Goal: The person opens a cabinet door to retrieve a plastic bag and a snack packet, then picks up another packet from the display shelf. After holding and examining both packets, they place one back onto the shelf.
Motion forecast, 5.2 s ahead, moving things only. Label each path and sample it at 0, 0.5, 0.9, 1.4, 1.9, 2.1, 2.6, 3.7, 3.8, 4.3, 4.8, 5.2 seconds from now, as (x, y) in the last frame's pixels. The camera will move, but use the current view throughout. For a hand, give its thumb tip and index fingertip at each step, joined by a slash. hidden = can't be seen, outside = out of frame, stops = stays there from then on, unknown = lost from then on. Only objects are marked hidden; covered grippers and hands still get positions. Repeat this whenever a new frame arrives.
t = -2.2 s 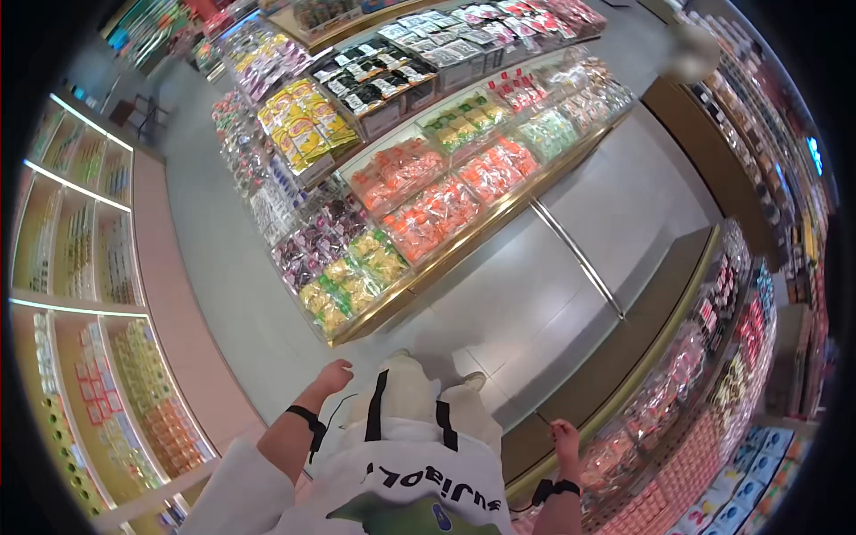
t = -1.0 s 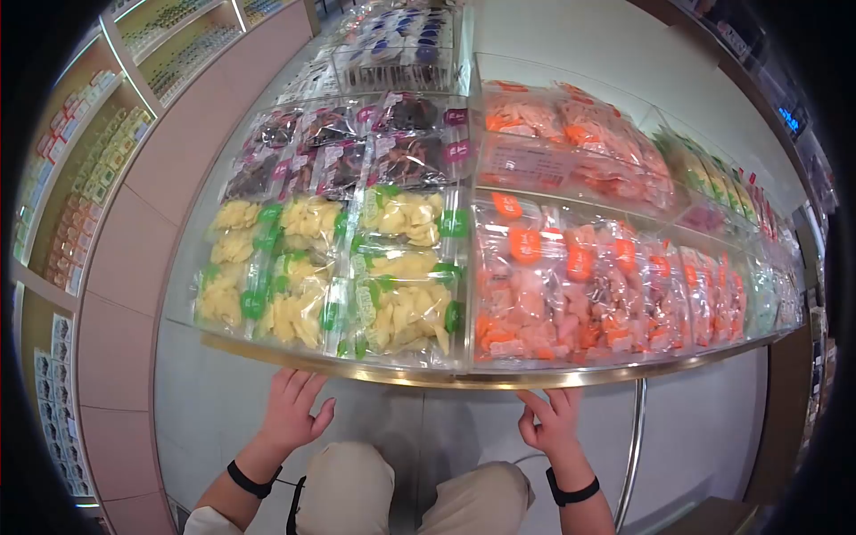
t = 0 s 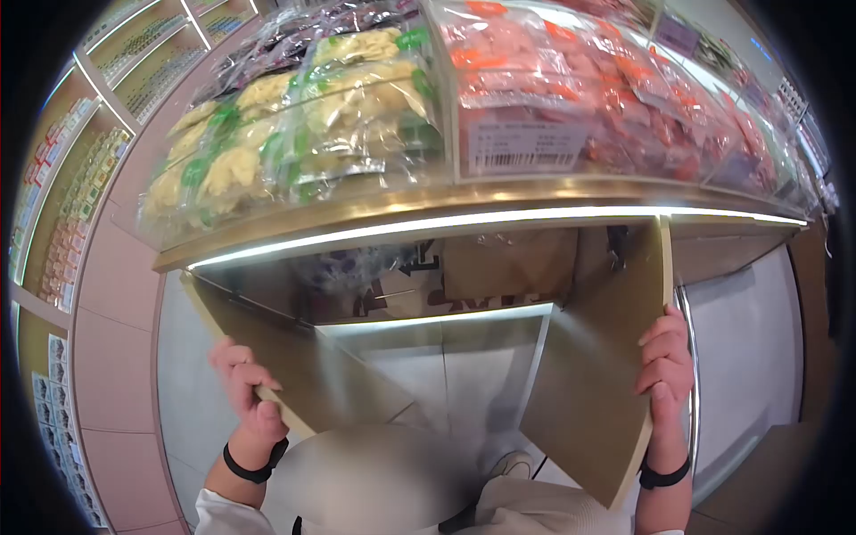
tan wooden cabinet door: (274, 361) (265, 388) (274, 390) (288, 377) (287, 333) (291, 310) (305, 296) (249, 294) (249, 294) (249, 294) hidden hidden
tan wooden cabinet door: (602, 361) (613, 368) (624, 369) (600, 355) (558, 341) (558, 294) (543, 267) (609, 264) stops
tan wooden cabinet door: (716, 251) (716, 251) (716, 251) (716, 251) (716, 251) (716, 251) (716, 251) (716, 251) (716, 251) (716, 251) (725, 251) (728, 267)
tan wooden cabinet door: hidden hidden hidden hidden hidden hidden hidden (750, 250) (750, 250) (750, 250) (753, 275) (763, 302)
left hand: (278, 402)/(272, 381) (214, 447)/(222, 447) (226, 434)/(236, 437) (251, 418)/(270, 404) (304, 396)/(284, 365) (324, 335)/(304, 310) (335, 277)/(318, 258) (328, 280)/(299, 247) (366, 291)/(333, 249) (718, 287)/(730, 252) (721, 263)/(740, 234) (729, 266)/(747, 254)
right hand: (654, 385)/(645, 388) (676, 392)/(657, 398) (682, 395)/(660, 400) (668, 393)/(649, 396) (544, 381)/(567, 339) (507, 328)/(535, 294) (502, 255)/(520, 225) (737, 268)/(749, 243) (742, 259)/(754, 235) (755, 242)/(763, 218) (775, 302)/(783, 297) (797, 335)/(803, 332)

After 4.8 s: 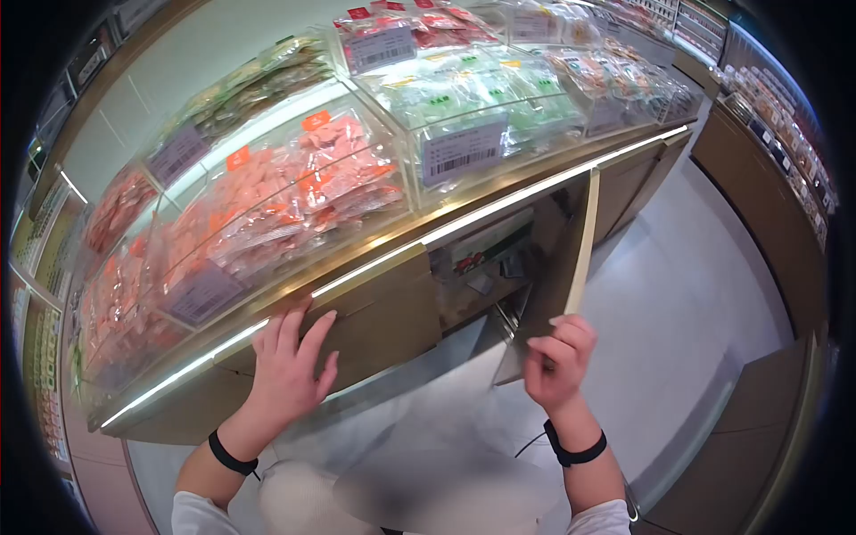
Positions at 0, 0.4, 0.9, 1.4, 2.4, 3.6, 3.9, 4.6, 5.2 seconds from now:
tan wooden cabinet door: (361, 328) (374, 347) (337, 434) (327, 455) (321, 451) (307, 435) (327, 435) (316, 439) (236, 396)
tan wooden cabinet door: (555, 274) (607, 291) stops
clear plastic bag: hidden hidden (422, 267) (424, 262) (469, 264) (499, 384) (499, 416) (509, 416) (504, 405)
left hand: (327, 359)/(329, 317) (323, 367)/(326, 349) (319, 497)/(319, 468) (301, 516)/(290, 491) (297, 514)/(284, 491) (295, 503)/(281, 484) (296, 501)/(281, 483) (311, 505)/(293, 483) (304, 496)/(291, 476)
right hand: (535, 344)/(537, 340) (660, 345)/(673, 338) (494, 342)/(476, 325) (396, 300)/(395, 281) (468, 279)/(479, 267) (512, 412)/(505, 403) (518, 474)/(485, 452) (513, 406)/(510, 389) (507, 389)/(506, 372)

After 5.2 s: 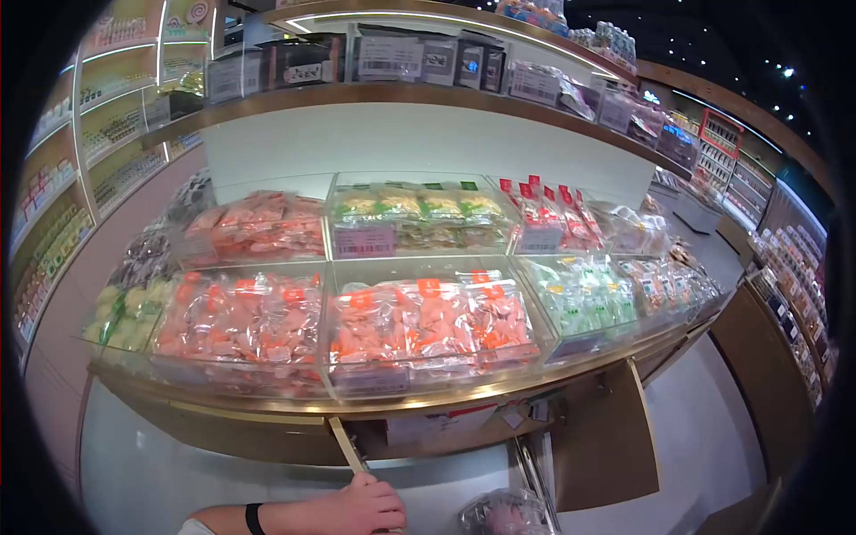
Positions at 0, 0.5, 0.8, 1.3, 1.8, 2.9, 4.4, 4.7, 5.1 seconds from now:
tan wooden cabinet door: (352, 457) (353, 460) (354, 462) (355, 464) (391, 502) (410, 487) (401, 483) stops
clear packet of dark dried fruit: hidden hidden hidden (549, 534) outside outside hidden hidden hidden

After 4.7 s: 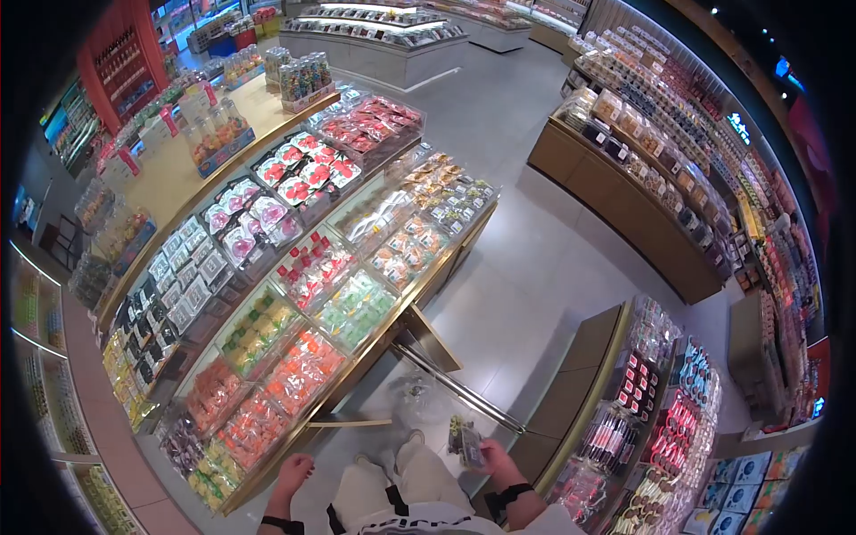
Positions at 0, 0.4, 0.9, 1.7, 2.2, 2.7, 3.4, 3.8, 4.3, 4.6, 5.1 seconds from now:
clear packet of dark dried fruit: (464, 441) (401, 457) (437, 474) (629, 394) (652, 337) (631, 219) (522, 148) (497, 141) (498, 134) stops
clear packet of dark dried fruit: (468, 445) (401, 463) (436, 479) (624, 410) (647, 348) (606, 233) (517, 184) (505, 172) (485, 172) (478, 165) (473, 172)
clear packet of dark dried fruit: (471, 449) (401, 469) (435, 483) (621, 414) (644, 353) (604, 239) (517, 185) (506, 173) (487, 174) (480, 166) (474, 174)
left hand: (311, 462)/(312, 462) (389, 486)/(389, 440) (435, 486)/(436, 450) (619, 403)/(605, 396) (652, 343)/(639, 337) (606, 231)/(605, 231) (518, 187)/(503, 178) (507, 172)/(489, 171) (481, 169)/(467, 175) (473, 160)/(461, 168) (469, 170)/(455, 174)
right hand: (484, 441)/(463, 437) (418, 474)/(415, 441) (439, 501)/(453, 461) (645, 409)/(644, 381) (663, 351)/(660, 327) (631, 219)/(626, 213) (525, 146)/(513, 144) (501, 137)/(491, 137) (502, 131)/(493, 136) (504, 127)/(488, 131) (499, 135)/(496, 128)

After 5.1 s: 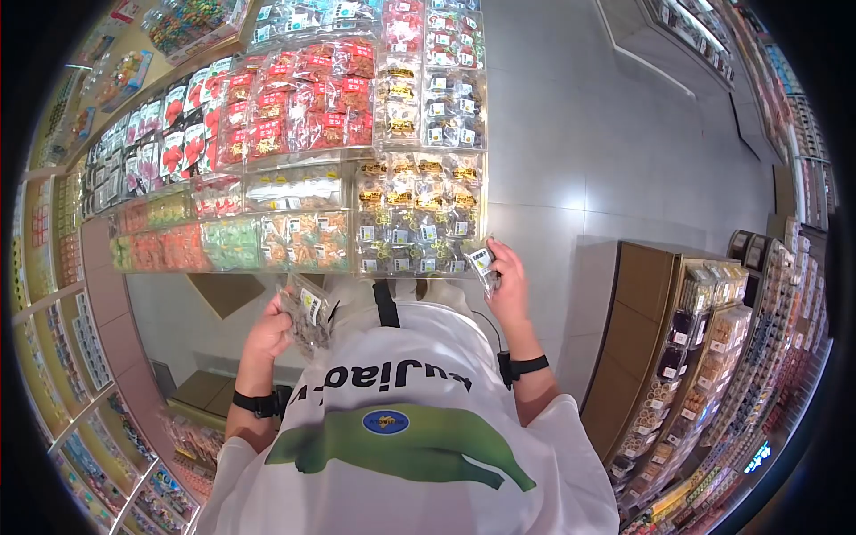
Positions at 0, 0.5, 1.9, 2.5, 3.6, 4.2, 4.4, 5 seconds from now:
clear packet of dark dried fruit: (483, 266) (482, 281) (467, 224) (456, 238) (455, 228) stops
clear packet of dark dried fruit: (310, 314) (317, 321) (305, 354) (304, 369) stops
clear packet of dark dried fruit: (304, 320) (310, 327) (299, 360) (297, 374) stops
left hand: (290, 319)/(299, 288) (295, 322)/(309, 293) (287, 359)/(292, 334) (287, 371)/(294, 346) stops
right hand: (493, 272)/(493, 266) (479, 289)/(486, 274) (481, 238)/(476, 218) (461, 249)/(459, 224) (451, 238)/(466, 212) (441, 264)/(450, 239) (445, 270)/(455, 244) (451, 289)/(460, 271)

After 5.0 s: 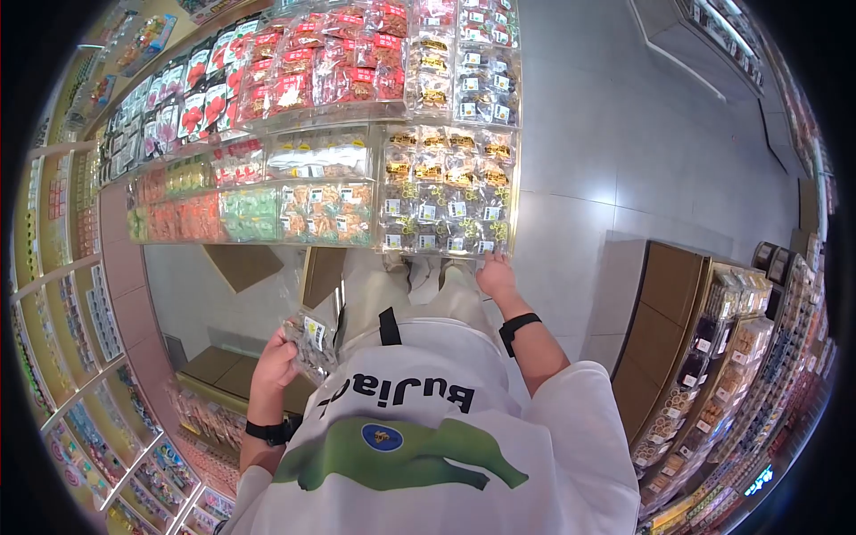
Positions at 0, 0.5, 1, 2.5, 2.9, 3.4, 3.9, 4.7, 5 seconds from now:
clear packet of dark dried fruit: (312, 342) (322, 304) (367, 318) (477, 337) (476, 327) (474, 281) (464, 260) (490, 246) (498, 242)
clear packet of dark dried fruit: (305, 349) (306, 309) (298, 311) (431, 340) (427, 329) (417, 299) (440, 279) (470, 265) (475, 258)
left hand: (293, 344)/(303, 319) (306, 309)/(318, 284) (297, 310)/(310, 290) (436, 352)/(445, 334) (436, 340)/(445, 323) (431, 316)/(432, 296) (452, 292)/(454, 283) (478, 265)/(478, 253) (477, 267)/(478, 240)
right hand: (479, 271)/(488, 252) (339, 338)/(337, 320) (399, 329)/(396, 325) (489, 301)/(484, 310) (492, 291)/(484, 299) (483, 298)/(481, 284) (479, 284)/(483, 275) (481, 283)/(496, 273) (475, 285)/(498, 264)

